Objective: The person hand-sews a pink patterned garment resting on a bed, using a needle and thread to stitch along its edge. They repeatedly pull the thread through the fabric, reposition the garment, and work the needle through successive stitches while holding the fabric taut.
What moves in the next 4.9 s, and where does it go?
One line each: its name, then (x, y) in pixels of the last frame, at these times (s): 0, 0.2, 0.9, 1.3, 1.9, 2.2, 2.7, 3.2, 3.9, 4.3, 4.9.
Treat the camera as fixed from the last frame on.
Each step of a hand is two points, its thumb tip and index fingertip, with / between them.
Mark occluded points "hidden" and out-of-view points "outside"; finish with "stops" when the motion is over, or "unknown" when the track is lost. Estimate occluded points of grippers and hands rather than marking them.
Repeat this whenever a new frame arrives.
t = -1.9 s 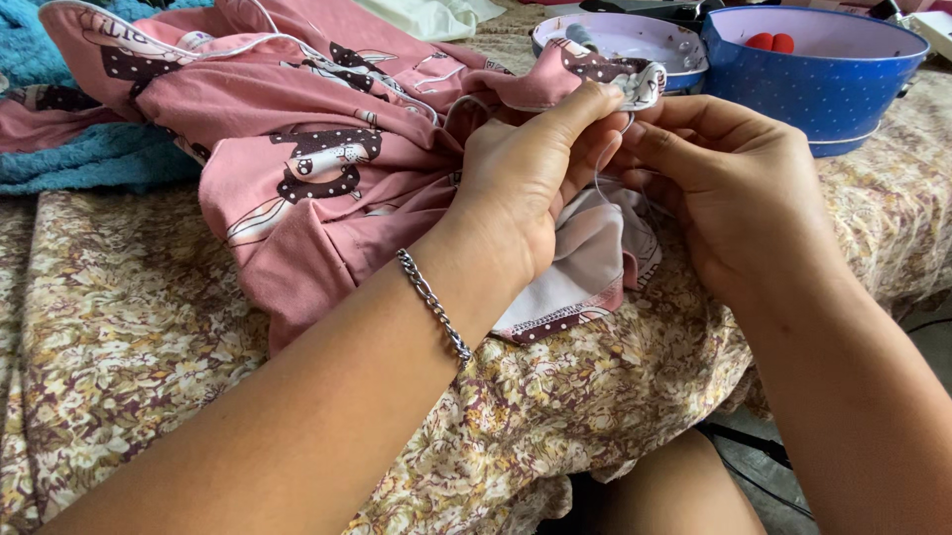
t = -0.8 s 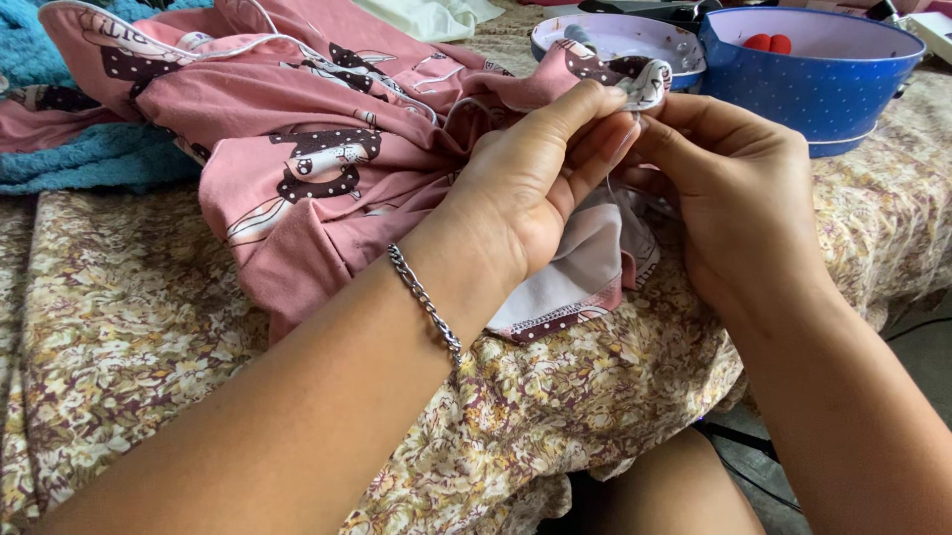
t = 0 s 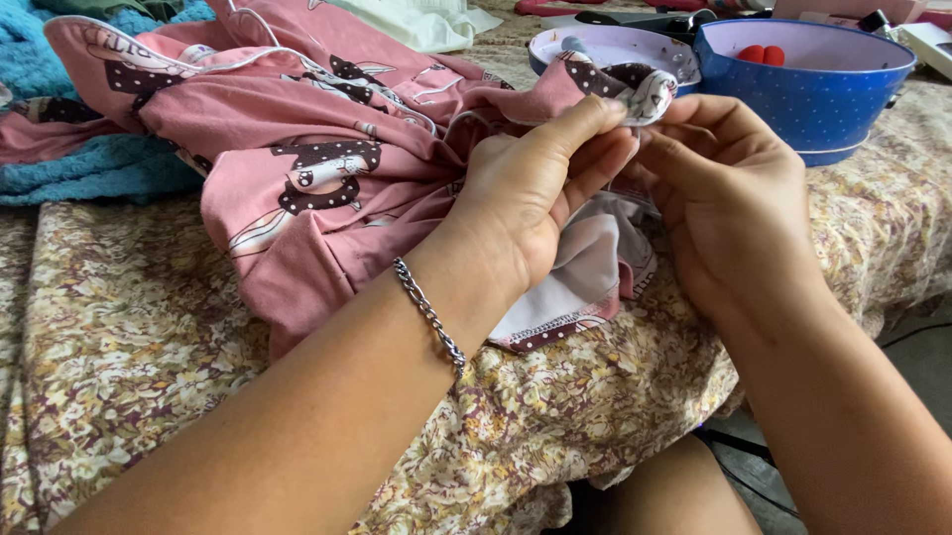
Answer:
sewing needle with thread: (637, 134) (636, 137) hidden hidden hidden hidden hidden hidden hidden (663, 114) (639, 114)
left hand: (601, 114)/(601, 127) (604, 117)/(601, 132) (616, 110)/(609, 106) (609, 125)/(601, 131) (603, 120)/(593, 119) (599, 123)/(591, 129) (608, 122)/(594, 116) (606, 121)/(587, 127) (597, 125)/(583, 132) (604, 129)/(579, 125) (607, 128)/(589, 121)
right hand: (652, 129)/(666, 112) (667, 118)/(682, 84) (663, 71)/(679, 96) outside/(772, 17) (649, 132)/(672, 127) (791, 37)/(764, 62) (662, 122)/(681, 164) (701, 93)/(696, 107) (797, 75)/(704, 105) (679, 101)/(669, 110) (657, 113)/(674, 91)

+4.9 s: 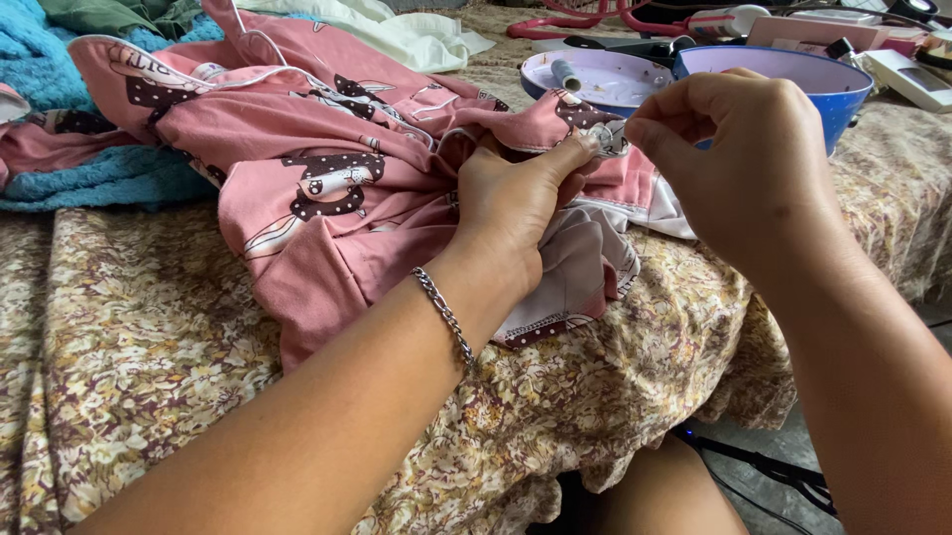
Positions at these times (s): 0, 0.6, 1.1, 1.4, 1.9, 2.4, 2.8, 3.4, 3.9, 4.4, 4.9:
sewing needle with thread: (622, 131) hidden hidden hidden hidden hidden (584, 136) (603, 170) (791, 158) (670, 174) (656, 200)
left hand: (593, 143)/(577, 137) (599, 149)/(575, 105) (590, 146)/(572, 134) (593, 147)/(573, 130) (592, 147)/(575, 102) (563, 120)/(562, 113) (566, 120)/(555, 108) (572, 129)/(554, 128) (592, 135)/(577, 141) (601, 138)/(587, 147) (591, 134)/(578, 142)
right hand: (637, 131)/(653, 110) (623, 132)/(628, 117) (624, 143)/(616, 131) (632, 133)/(615, 102) (623, 151)/(669, 119) (637, 163)/(634, 147) (603, 135)/(597, 127) (617, 172)/(618, 175) (838, 147)/(821, 137) (708, 181)/(694, 187) (734, 284)/(716, 290)

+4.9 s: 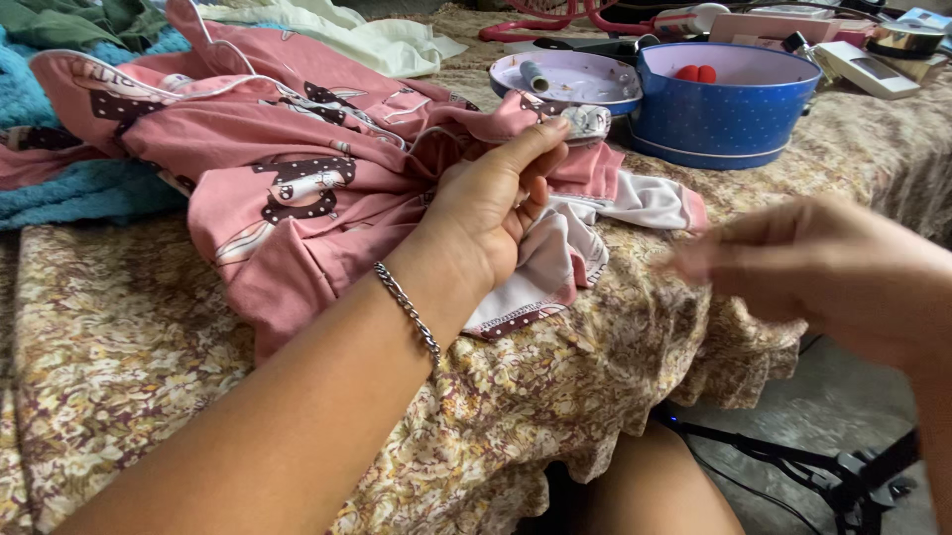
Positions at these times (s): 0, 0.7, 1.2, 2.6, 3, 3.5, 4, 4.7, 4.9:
sewing needle with thread: (622, 188) (604, 225) (570, 149) hidden (585, 155) (584, 149) (583, 143) (598, 139) (595, 139)
left hand: (558, 129)/(546, 138) (550, 123)/(546, 127) (567, 124)/(555, 137) (573, 106)/(574, 126) (564, 108)/(562, 125) (566, 98)/(562, 124) (576, 111)/(564, 136) (571, 103)/(561, 125) (569, 97)/(559, 123)
right hand: (700, 265)/(685, 273) (625, 241)/(616, 248) (598, 149)/(588, 161) (618, 114)/(621, 132) (641, 172)/(591, 165) (600, 155)/(584, 156) (601, 142)/(584, 141) (605, 137)/(581, 128) (600, 136)/(580, 127)

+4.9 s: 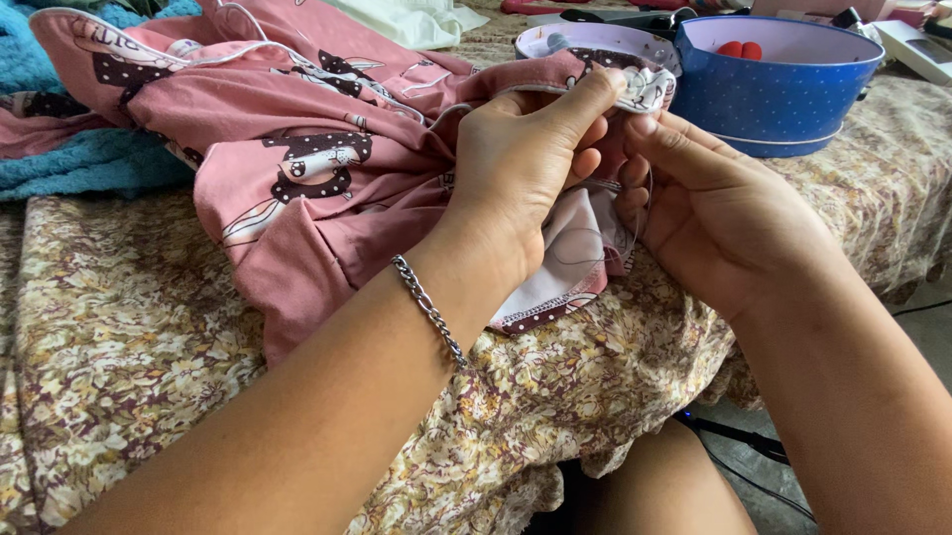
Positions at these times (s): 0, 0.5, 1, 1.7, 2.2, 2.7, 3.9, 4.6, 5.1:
left hand: (610, 72)/(595, 103) (608, 78)/(597, 94) (611, 76)/(598, 91) (616, 87)/(603, 100) (618, 92)/(601, 112) (612, 91)/(595, 110) (617, 88)/(605, 111) (619, 84)/(607, 112) (603, 87)/(598, 97)
right hand: (644, 118)/(619, 108) (646, 113)/(627, 106) (655, 111)/(627, 94) (653, 124)/(658, 104) (649, 127)/(639, 114) (647, 127)/(635, 120) (660, 119)/(641, 110) (676, 120)/(673, 109) (672, 98)/(721, 84)

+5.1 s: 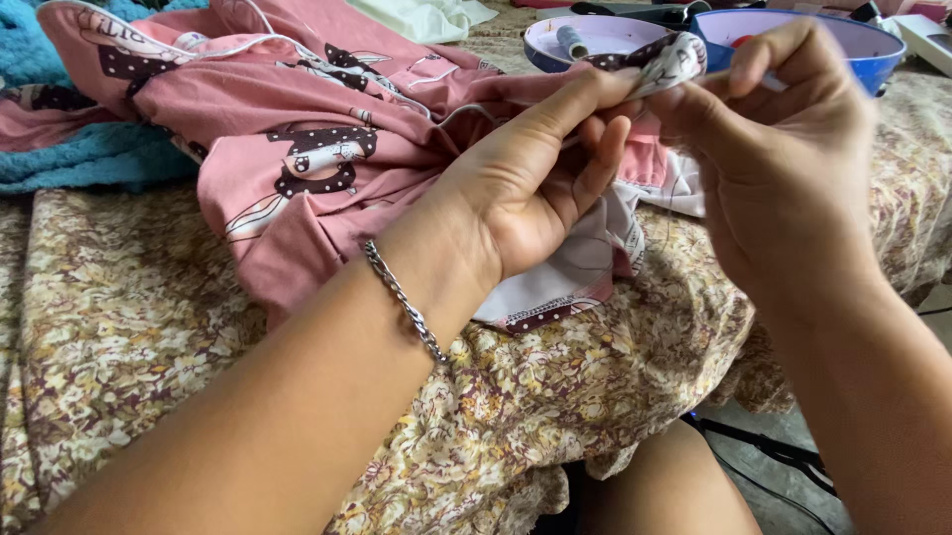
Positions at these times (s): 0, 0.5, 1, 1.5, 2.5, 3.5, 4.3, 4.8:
pink patterned garment: (376, 152) (378, 156) (369, 162) (377, 158) (392, 124) (342, 102) (359, 112) (389, 143)
sewing needle with thread: (663, 107) (651, 143) (706, 153) (735, 126) (798, 67) (677, 95) (663, 105) (663, 87)
left hand: (615, 79)/(609, 89) (629, 92)/(609, 112) (641, 83)/(622, 104) (600, 162)/(579, 160) (677, 73)/(668, 56) (630, 60)/(606, 96) (635, 67)/(623, 81) (641, 60)/(623, 75)
right hand: (686, 90)/(736, 76) (675, 161)/(684, 137) (738, 165)/(706, 168) (767, 124)/(715, 112) (824, 93)/(793, 90) (689, 100)/(691, 89) (673, 109)/(680, 99) (681, 84)/(655, 88)

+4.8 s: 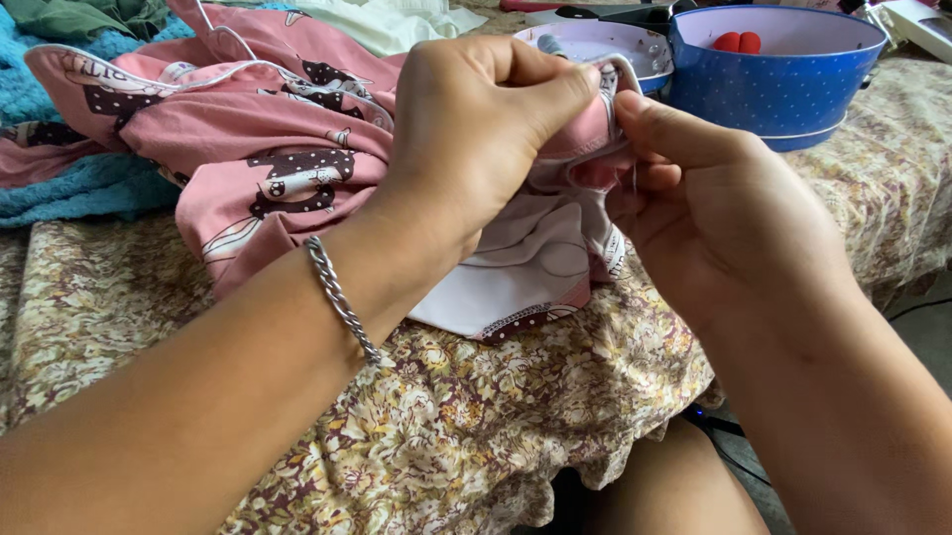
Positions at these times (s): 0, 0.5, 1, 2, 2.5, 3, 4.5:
sewing needle with thread: (617, 98) (611, 94) (611, 97) (626, 103) (623, 101) (602, 95) (598, 127)
left hand: (593, 74)/(580, 87) (586, 70)/(585, 91) (585, 74)/(591, 95) (603, 86)/(589, 91) (607, 82)/(590, 87) (553, 76)/(557, 88) (581, 98)/(566, 97)
right hand: (634, 94)/(610, 99) (624, 93)/(625, 94) (624, 94)/(628, 92) (633, 93)/(623, 111) (658, 108)/(625, 110) (626, 98)/(635, 93) (622, 131)/(632, 136)

